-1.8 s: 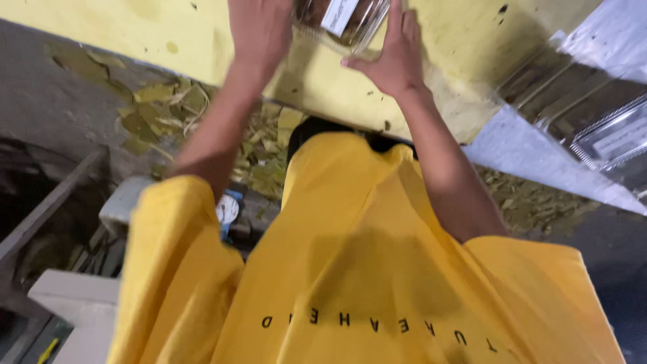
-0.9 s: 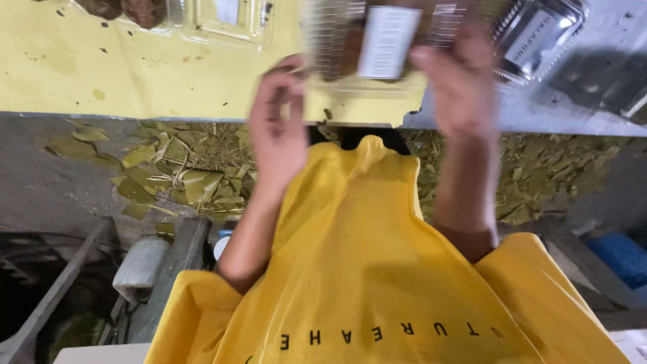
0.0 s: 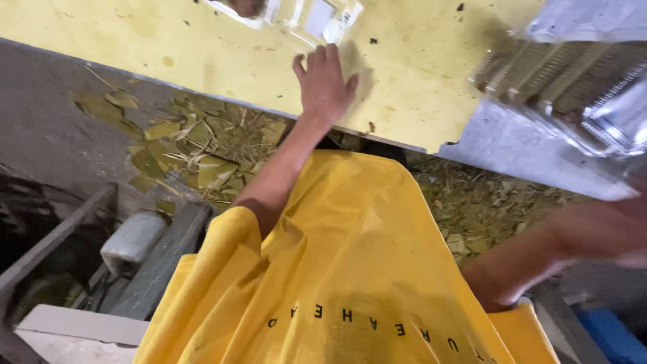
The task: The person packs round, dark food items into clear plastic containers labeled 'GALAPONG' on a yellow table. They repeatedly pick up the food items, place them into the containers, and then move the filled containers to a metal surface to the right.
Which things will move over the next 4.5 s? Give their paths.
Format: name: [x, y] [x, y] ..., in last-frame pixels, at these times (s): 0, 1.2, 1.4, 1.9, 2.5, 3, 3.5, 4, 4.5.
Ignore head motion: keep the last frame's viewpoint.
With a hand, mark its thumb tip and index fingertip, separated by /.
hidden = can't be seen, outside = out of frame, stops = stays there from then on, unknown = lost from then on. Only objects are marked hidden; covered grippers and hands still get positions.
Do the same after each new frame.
clear GALAPONG container: [258, 8] [334, 52] [333, 54] [316, 52] [317, 53] [321, 54] [328, 52] [319, 52] [379, 96]
left hand: [357, 76]/[333, 44] [291, 22]/outside [284, 32]/[316, 2] [273, 57]/[274, 59] [276, 65]/outside [282, 43]/outside [282, 33]/outside [273, 51]/[276, 51] [328, 108]/[331, 107]
right hand: [634, 182]/outside [334, 102]/[382, 36] [334, 104]/[382, 38] [328, 78]/[372, 38] [317, 101]/[367, 41] [323, 98]/[373, 39] [324, 97]/[378, 42] [346, 59]/[366, 48] [400, 112]/[406, 83]

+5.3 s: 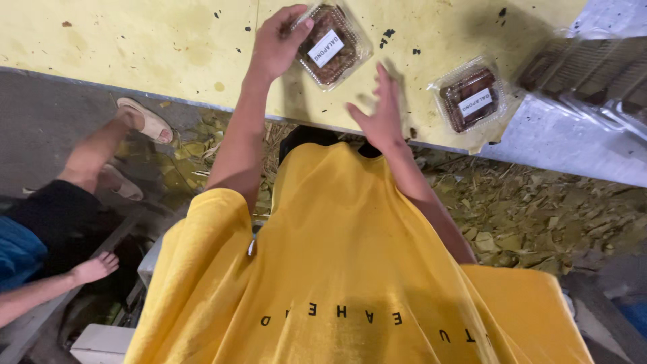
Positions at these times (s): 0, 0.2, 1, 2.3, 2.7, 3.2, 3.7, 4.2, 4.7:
clear GALAPONG container: [327, 45] [343, 59] [338, 59] [461, 117] [508, 190] [619, 194] [643, 181] [617, 178] [597, 184]
left hand: [310, 23]/[302, 8] [306, 53]/[314, 41] [302, 67]/[317, 14] [450, 82]/[449, 64] [496, 167]/[485, 150] [646, 169]/[634, 169] outside outside outside
right hand: [347, 110]/[380, 65] [338, 103]/[390, 36] [346, 106]/[380, 33] [462, 123]/[494, 124] [536, 201]/[533, 179] [646, 221]/[638, 208] outside outside/[634, 203] outside/[635, 211]

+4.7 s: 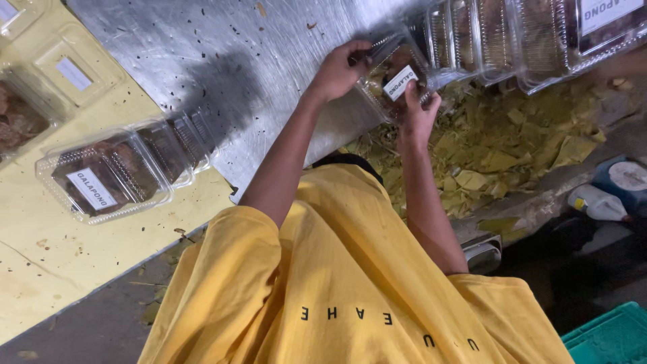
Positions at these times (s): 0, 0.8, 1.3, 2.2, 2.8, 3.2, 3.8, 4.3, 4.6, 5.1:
clear GALAPONG container: [96, 182] [96, 182] [96, 182] [96, 182] [46, 189] [21, 204] [32, 194] [51, 304] [395, 214] [524, 151]
stack of clear GALAPONG containers: [131, 167] [131, 167] [131, 167] [131, 167] [134, 134] [154, 122] [178, 103] [317, 90] [431, 61] [436, 53]
clear GALAPONG container: [397, 79] [330, 117] [327, 116] [394, 23] [394, 23] [394, 23] [394, 23] hidden hidden hidden
left hand: [367, 58]/[368, 49] [287, 124]/[292, 90] [283, 135]/[293, 88] [353, 90]/[352, 75] [72, 175]/[99, 144] [81, 174]/[95, 137] [81, 171]/[101, 125] [196, 117]/[219, 64] [396, 42]/[408, 2] [438, 28]/outside
right hand: [413, 83]/[424, 86] [333, 156]/[349, 92] [332, 152]/[349, 93] [437, 104]/[438, 106] [146, 102]/[164, 78] [149, 113]/[159, 81] [186, 88]/[173, 88] [321, 150]/[303, 106] [456, 164]/[491, 108] [505, 129]/[478, 81]

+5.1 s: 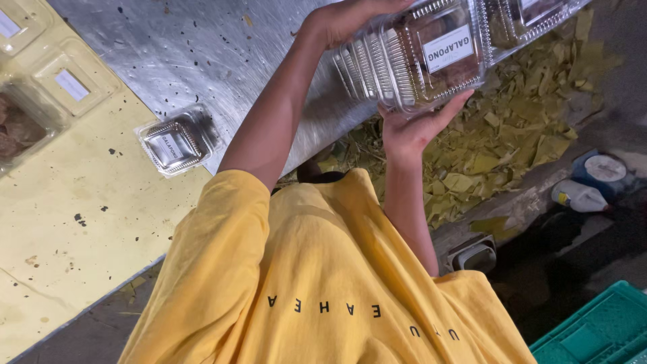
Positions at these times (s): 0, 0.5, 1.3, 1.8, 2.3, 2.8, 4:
stack of clear GALAPONG containers: [414, 59] outside stops
clear GALAPONG container: [175, 144] [191, 115] [364, 42] [367, 49] stops
clear GALAPONG container: [18, 126] [18, 126] [18, 126] [17, 114] [16, 100] outside [14, 127]
left hand: [403, 17]/outside [206, 75]/[171, 76] [374, 47]/[352, 2] [142, 1]/[114, 5] [6, 112]/outside outside [27, 166]/outside
right hand: [469, 102]/[447, 69] [475, 122]/[442, 107] [444, 123]/[415, 122] [402, 127]/[389, 134] [203, 120]/[206, 110] [31, 142]/outside [59, 150]/outside

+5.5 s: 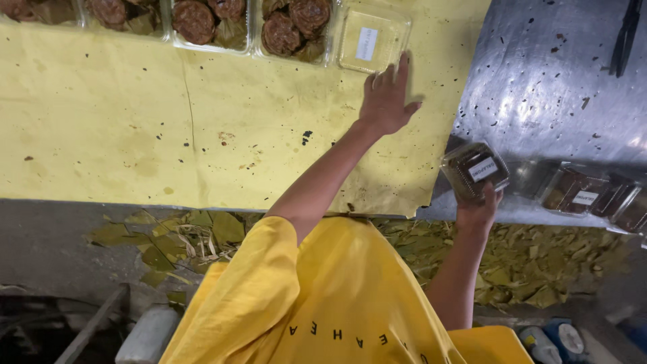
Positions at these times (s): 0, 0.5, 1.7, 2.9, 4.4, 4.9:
clear GALAPONG container: [476, 172] [456, 179] stops
clear GALAPONG container: [296, 28] [311, 41] [318, 42] [462, 176] [494, 210] [494, 210]
clear GALAPONG container: [210, 22] [210, 22] [210, 22] [210, 22] [266, 43] [256, 42]
left hand: [421, 104]/[404, 51] [282, 51]/[265, 19] [261, 78]/[269, 75] [439, 162]/[439, 159] [203, 62]/[202, 7] [201, 78]/[198, 68]
right hand: [487, 185]/[497, 177] [439, 106]/[460, 108] [314, 46]/[344, 20] [484, 192]/[491, 188] [267, 86]/[275, 5] [254, 70]/[283, 12]

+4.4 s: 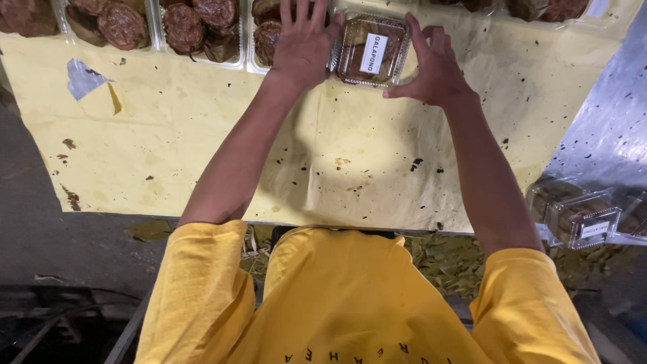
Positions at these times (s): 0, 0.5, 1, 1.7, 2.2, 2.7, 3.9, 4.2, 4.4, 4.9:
clear GALAPONG container: [371, 52] [365, 51] [368, 50] [489, 136] [489, 136] [489, 136] [489, 136] [489, 136] [506, 162] [621, 273]
clear GALAPONG container: [271, 35] [271, 35] [271, 35] [322, 28] [330, 42] [331, 43] [490, 145] [467, 130] [481, 144] [590, 268]
left hand: [323, 72]/[337, 15] [319, 88]/[315, 77] [329, 95]/[332, 91] [319, 35]/outside [284, 70]/[289, 10] unknown
right hand: [386, 100]/[412, 16] [381, 83]/[416, 24] [396, 65]/[397, 43] [509, 123]/[527, 119] [347, 95]/[362, 7] [345, 92]/[369, 8] [526, 163]/[528, 150] [510, 153]/[528, 144] [538, 172]/[541, 156] outside

